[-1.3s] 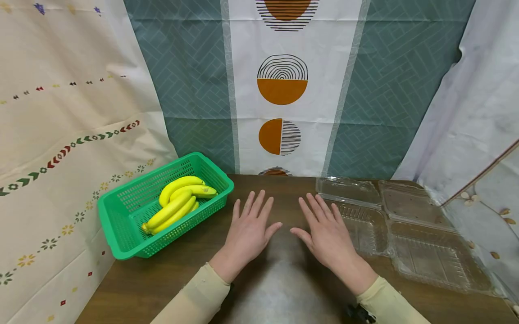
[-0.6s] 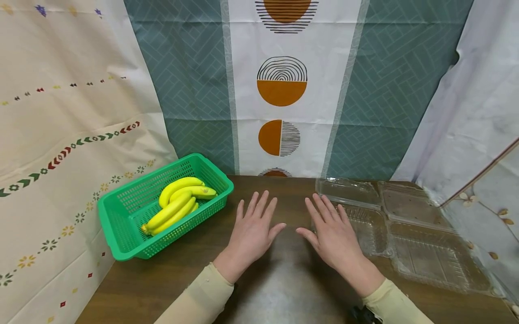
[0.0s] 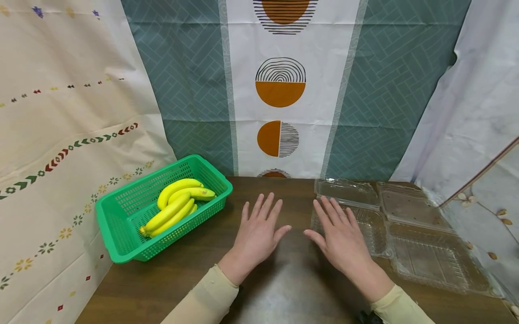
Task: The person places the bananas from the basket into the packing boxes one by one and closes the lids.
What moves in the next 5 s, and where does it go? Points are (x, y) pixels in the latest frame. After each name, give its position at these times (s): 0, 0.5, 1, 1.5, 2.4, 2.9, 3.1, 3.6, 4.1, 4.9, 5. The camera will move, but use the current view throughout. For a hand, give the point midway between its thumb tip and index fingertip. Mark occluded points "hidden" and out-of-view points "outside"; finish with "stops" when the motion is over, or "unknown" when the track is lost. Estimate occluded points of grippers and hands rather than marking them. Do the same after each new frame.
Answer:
right hand: (308, 217) (317, 218) (323, 220) (330, 221) (341, 223) (349, 227) (352, 228) (356, 232) (359, 234) stops

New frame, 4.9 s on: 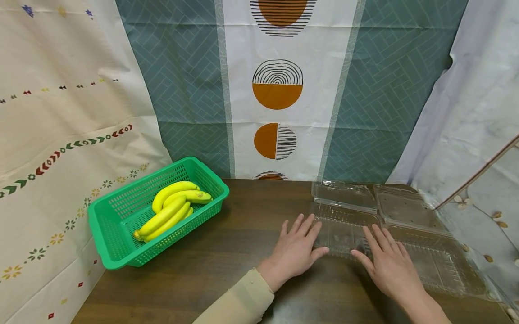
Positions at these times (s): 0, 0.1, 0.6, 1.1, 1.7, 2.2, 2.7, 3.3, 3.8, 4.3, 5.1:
clear plastic clamshell box: (346, 221) (346, 221) (346, 221) (344, 221) (338, 220) (332, 220) (326, 220) (320, 220) (313, 219) (307, 218) (297, 218)

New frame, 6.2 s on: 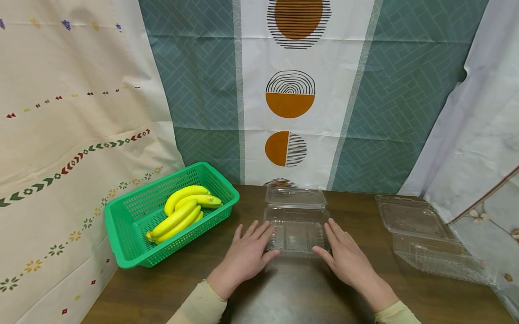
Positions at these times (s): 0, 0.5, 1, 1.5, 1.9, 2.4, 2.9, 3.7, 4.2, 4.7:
clear plastic clamshell box: (296, 223) (292, 222) (288, 221) (285, 221) (283, 221) stops
left hand: (274, 240) (270, 240) (266, 240) (263, 239) unknown

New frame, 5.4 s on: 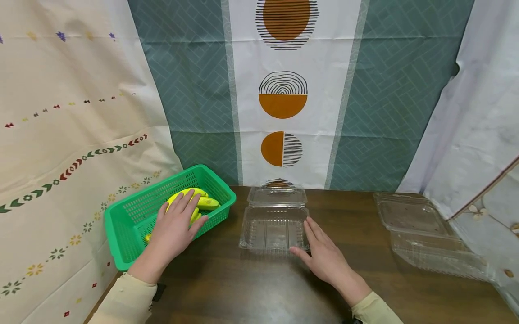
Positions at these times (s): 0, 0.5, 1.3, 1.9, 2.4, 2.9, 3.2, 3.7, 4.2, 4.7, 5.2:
left hand: (200, 208) (187, 206) (175, 208) (171, 212) (170, 215) (170, 220) (170, 223) (169, 226) (169, 231) (169, 229) (167, 226)

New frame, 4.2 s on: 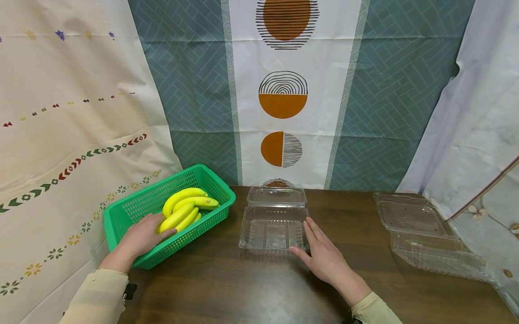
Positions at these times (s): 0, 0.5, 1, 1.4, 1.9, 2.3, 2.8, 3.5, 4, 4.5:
bunch of yellow bananas: (176, 221) (176, 221) (175, 220) (175, 221) (176, 221) (176, 221) (175, 220) (174, 215) (175, 211) (177, 203)
left hand: (168, 231) (168, 229) (167, 226) (169, 228) (167, 232) (168, 232) (168, 229) (167, 220) (169, 215) (170, 207)

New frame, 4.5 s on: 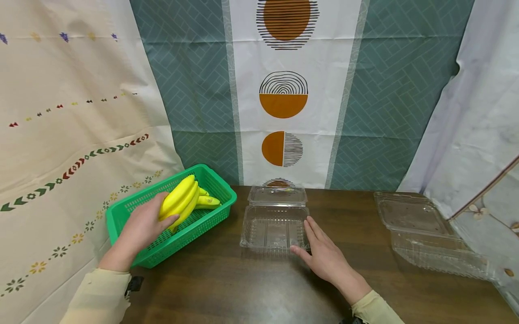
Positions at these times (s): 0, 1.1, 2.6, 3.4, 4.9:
bunch of yellow bananas: (178, 202) (192, 195) (222, 193) (239, 195) (271, 210)
left hand: (172, 207) (185, 201) (215, 198) (232, 201) (265, 216)

